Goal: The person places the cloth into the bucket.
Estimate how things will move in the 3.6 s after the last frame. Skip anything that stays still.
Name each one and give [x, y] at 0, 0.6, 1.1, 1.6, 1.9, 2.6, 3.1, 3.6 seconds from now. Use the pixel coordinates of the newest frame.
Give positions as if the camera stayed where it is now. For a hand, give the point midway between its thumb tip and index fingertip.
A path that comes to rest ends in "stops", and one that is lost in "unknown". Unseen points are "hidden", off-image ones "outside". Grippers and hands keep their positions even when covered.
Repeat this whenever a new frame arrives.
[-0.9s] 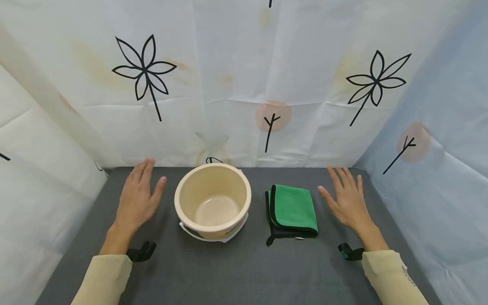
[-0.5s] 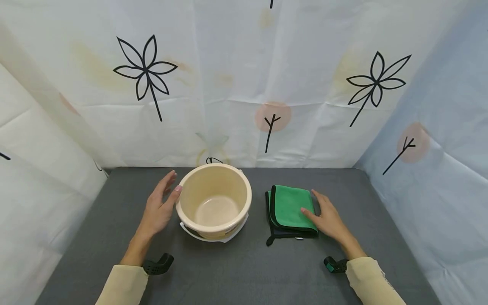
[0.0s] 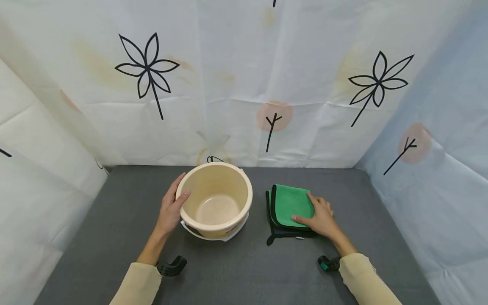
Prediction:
green cloth with black trim: [292, 211] [290, 211] [289, 196] [269, 167] [248, 163] [216, 175] [223, 191] [218, 200]
right hand: [301, 205] [297, 209] [297, 194] [281, 164] [259, 162] [223, 171] [220, 185] [220, 188]

